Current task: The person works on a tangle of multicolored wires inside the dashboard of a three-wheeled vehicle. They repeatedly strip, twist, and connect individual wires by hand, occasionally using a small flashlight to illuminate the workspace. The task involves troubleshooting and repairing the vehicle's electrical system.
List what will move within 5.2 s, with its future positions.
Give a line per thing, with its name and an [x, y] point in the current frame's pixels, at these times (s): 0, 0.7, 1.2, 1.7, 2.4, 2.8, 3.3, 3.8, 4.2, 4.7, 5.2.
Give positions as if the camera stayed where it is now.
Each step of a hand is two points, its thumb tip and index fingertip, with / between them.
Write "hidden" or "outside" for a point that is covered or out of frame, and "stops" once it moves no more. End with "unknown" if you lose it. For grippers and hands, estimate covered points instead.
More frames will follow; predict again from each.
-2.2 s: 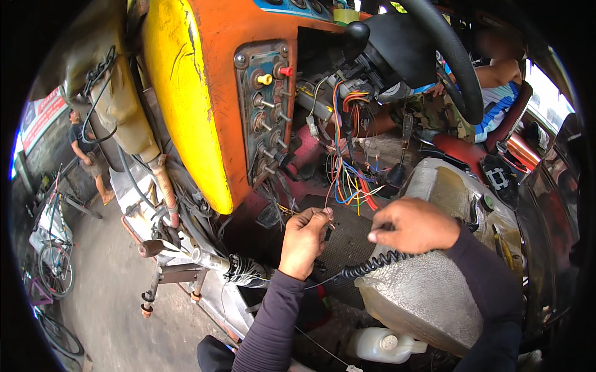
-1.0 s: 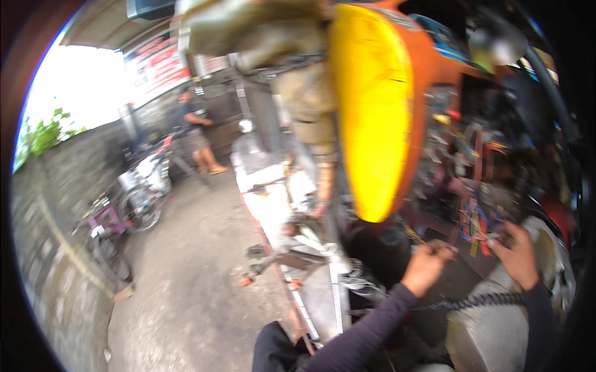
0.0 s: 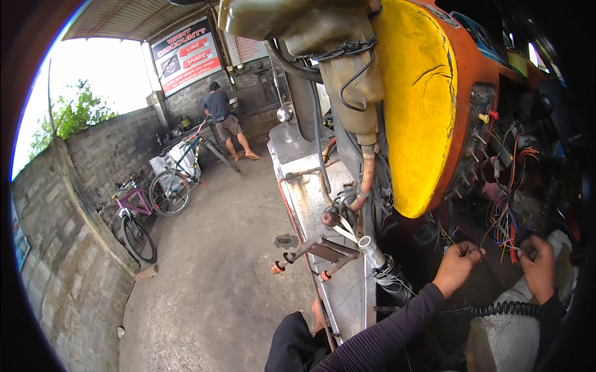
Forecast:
bundle of multicolored wires: [503, 226] [503, 227] [503, 225] [503, 226] [503, 224] [503, 223] [504, 225] [503, 223] [503, 220] [515, 220] [512, 222]
left hand: [479, 251]/[479, 256] [479, 252]/[474, 256] [480, 252]/[474, 255] [478, 244]/[475, 252] [466, 241]/[468, 244] [472, 244]/[469, 245] [474, 247]/[471, 247] [468, 247]/[467, 248] [471, 247]/[470, 249] [474, 243]/[473, 247] [501, 231]/[499, 239]
right hand: [520, 255]/[522, 252] [518, 256]/[520, 256] [516, 258]/[519, 257] [517, 257]/[519, 256] [517, 257]/[519, 255] [517, 256]/[519, 255] [515, 254]/[519, 252] [511, 255]/[515, 249] [517, 227]/[519, 222] [538, 198]/[535, 198] [530, 206]/[524, 205]

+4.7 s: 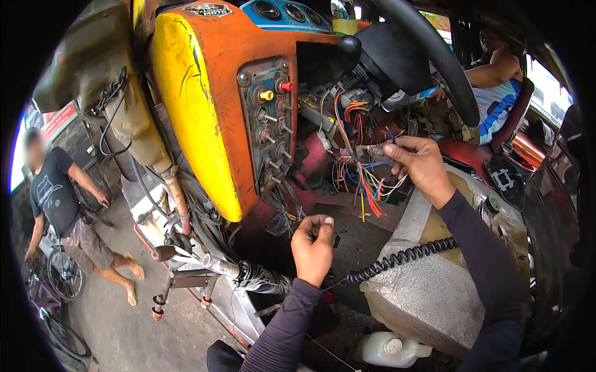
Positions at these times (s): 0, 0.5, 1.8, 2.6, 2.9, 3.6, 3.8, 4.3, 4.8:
bundle of multicolored wires: [365, 177] [361, 180] [348, 179] [350, 170] [351, 171] [351, 176] [344, 182] stops
left hand: [327, 216]/[328, 219] [351, 193]/[352, 201] [333, 194]/[342, 205] [303, 186]/[324, 195] [315, 186]/[338, 182] [318, 199]/[325, 182] [311, 188]/[316, 177] [327, 188]/[336, 184] [326, 187]/[336, 185]
right hand: [385, 146]/[383, 147] [376, 157]/[370, 159] [349, 211]/[350, 201] [368, 177]/[363, 168] [361, 185]/[357, 176] [360, 194]/[355, 184] [352, 214]/[346, 205] [355, 222]/[341, 209] [350, 204]/[346, 176]

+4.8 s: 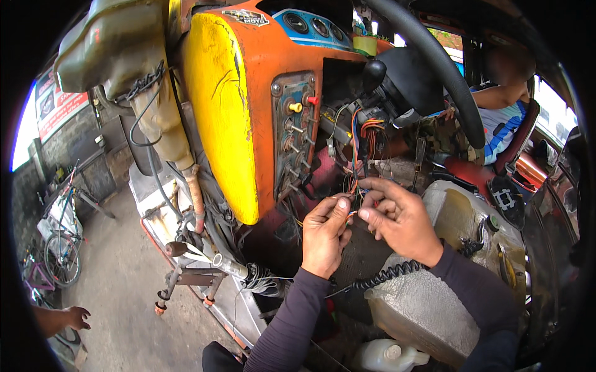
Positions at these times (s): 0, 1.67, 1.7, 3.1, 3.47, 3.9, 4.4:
bundle of multicolored wires: [357, 191] [361, 202] [360, 202] [361, 199] [361, 199] [358, 196] [364, 192]
left hand: [340, 198]/[349, 197] [361, 224]/[362, 218] [362, 224]/[363, 218] [359, 221]/[359, 214] [358, 222]/[360, 215] [351, 218]/[352, 212] [325, 214]/[330, 212]
right hand: [361, 215]/[359, 188] [324, 159]/[336, 166] [321, 158]/[331, 164] [325, 143]/[332, 144] [324, 142]/[337, 142] [358, 145]/[355, 129] [392, 176]/[386, 170]

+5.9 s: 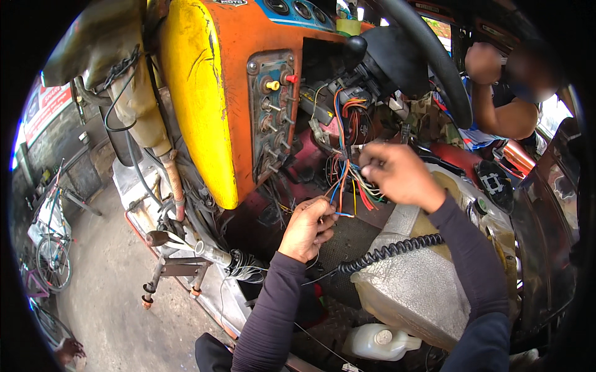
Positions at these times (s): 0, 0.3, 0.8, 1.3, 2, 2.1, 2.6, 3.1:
bundle of multicolored wires: [348, 180] [349, 177] [346, 180] [342, 182] [342, 181] [339, 181] [333, 178] [326, 175]
left hand: [329, 206]/[331, 207] [319, 204]/[324, 205] [317, 203]/[318, 202] [321, 203]/[321, 203] [318, 207]/[324, 203] [316, 206]/[319, 202] [297, 203]/[297, 200] [296, 203]/[297, 201]
right hand: [365, 173]/[363, 168] [385, 174]/[381, 174] [387, 179]/[381, 172] [375, 213]/[374, 198] [345, 236]/[332, 212] [342, 242]/[330, 214] [367, 182]/[359, 178] [355, 166]/[356, 175]

